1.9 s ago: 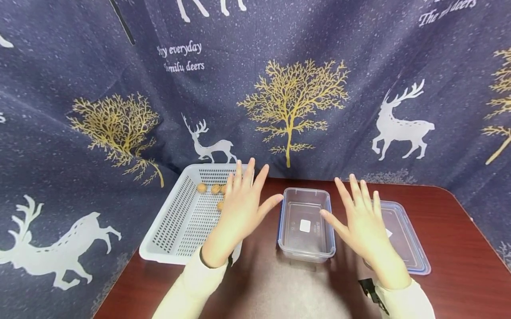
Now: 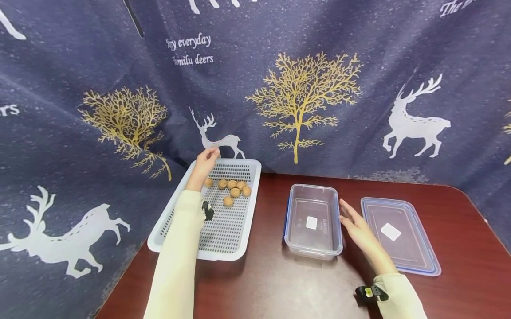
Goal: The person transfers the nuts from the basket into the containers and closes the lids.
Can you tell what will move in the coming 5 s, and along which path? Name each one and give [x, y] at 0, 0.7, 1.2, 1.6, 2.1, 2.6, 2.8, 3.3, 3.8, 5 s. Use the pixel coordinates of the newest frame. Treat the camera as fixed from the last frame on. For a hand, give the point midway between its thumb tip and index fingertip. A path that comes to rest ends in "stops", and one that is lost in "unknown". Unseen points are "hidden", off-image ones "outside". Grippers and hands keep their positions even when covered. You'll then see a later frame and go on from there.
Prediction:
brown walnut: [208, 183] [208, 183] [208, 183] [208, 183] [212, 182] [215, 181] [215, 180] [214, 180] [216, 170] [260, 143]
left hand: [216, 149] [203, 169] [207, 176] [208, 178] [210, 182] [212, 182] [212, 182] [212, 181] [213, 170] [256, 143]

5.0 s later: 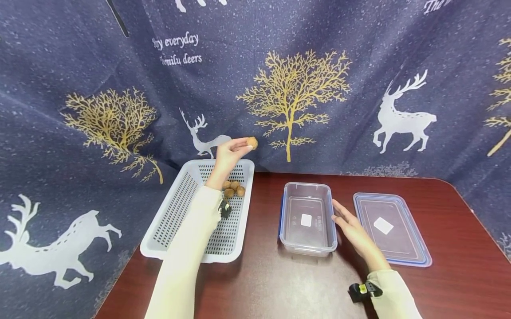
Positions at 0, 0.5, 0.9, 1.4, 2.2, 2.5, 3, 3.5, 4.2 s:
brown walnut: [252, 143] [288, 142] [307, 153] [317, 172] [319, 207] [319, 213] stops
left hand: [248, 143] [284, 141] [304, 152] [315, 172] [318, 208] [319, 213] [319, 213] [318, 203] [292, 163]

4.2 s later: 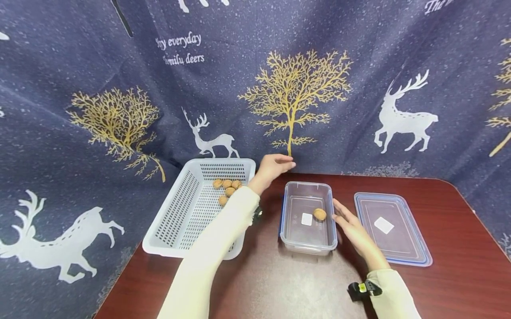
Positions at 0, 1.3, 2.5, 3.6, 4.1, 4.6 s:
brown walnut: [230, 191] [230, 191] [233, 193] [237, 173] [254, 161] [273, 158]
left hand: [293, 162] [227, 174] [231, 190] [235, 170] [251, 158] [270, 153]

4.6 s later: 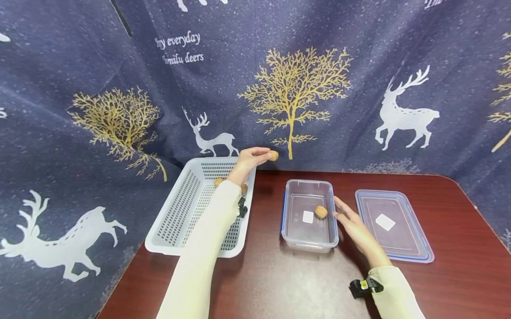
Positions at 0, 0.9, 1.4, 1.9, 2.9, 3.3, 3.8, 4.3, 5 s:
brown walnut: [273, 156] [312, 182] [319, 205] [324, 218] [325, 236] stops
left hand: [270, 152] [310, 179] [320, 202] [324, 215] [316, 194] [303, 174] [261, 151] [232, 164] [220, 187]

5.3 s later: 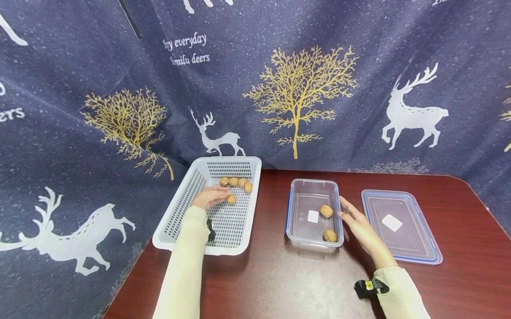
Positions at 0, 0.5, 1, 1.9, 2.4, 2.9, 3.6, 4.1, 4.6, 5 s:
brown walnut: [232, 199] [233, 201] [233, 197] [240, 179] [253, 164] [282, 162] [302, 171] [320, 190] [327, 210] [331, 219]
left hand: [228, 192] [230, 197] [231, 195] [235, 177] [248, 164] [276, 159] [298, 167] [317, 188] [326, 206] [328, 216]

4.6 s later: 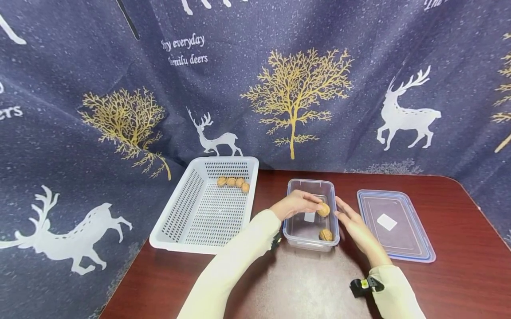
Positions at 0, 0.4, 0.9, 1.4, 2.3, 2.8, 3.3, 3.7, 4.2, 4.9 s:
brown walnut: [323, 209] [327, 218] [324, 223] stops
left hand: [322, 206] [325, 215] [322, 212] [311, 186] [247, 154] [225, 159] [216, 171] [217, 178] stops

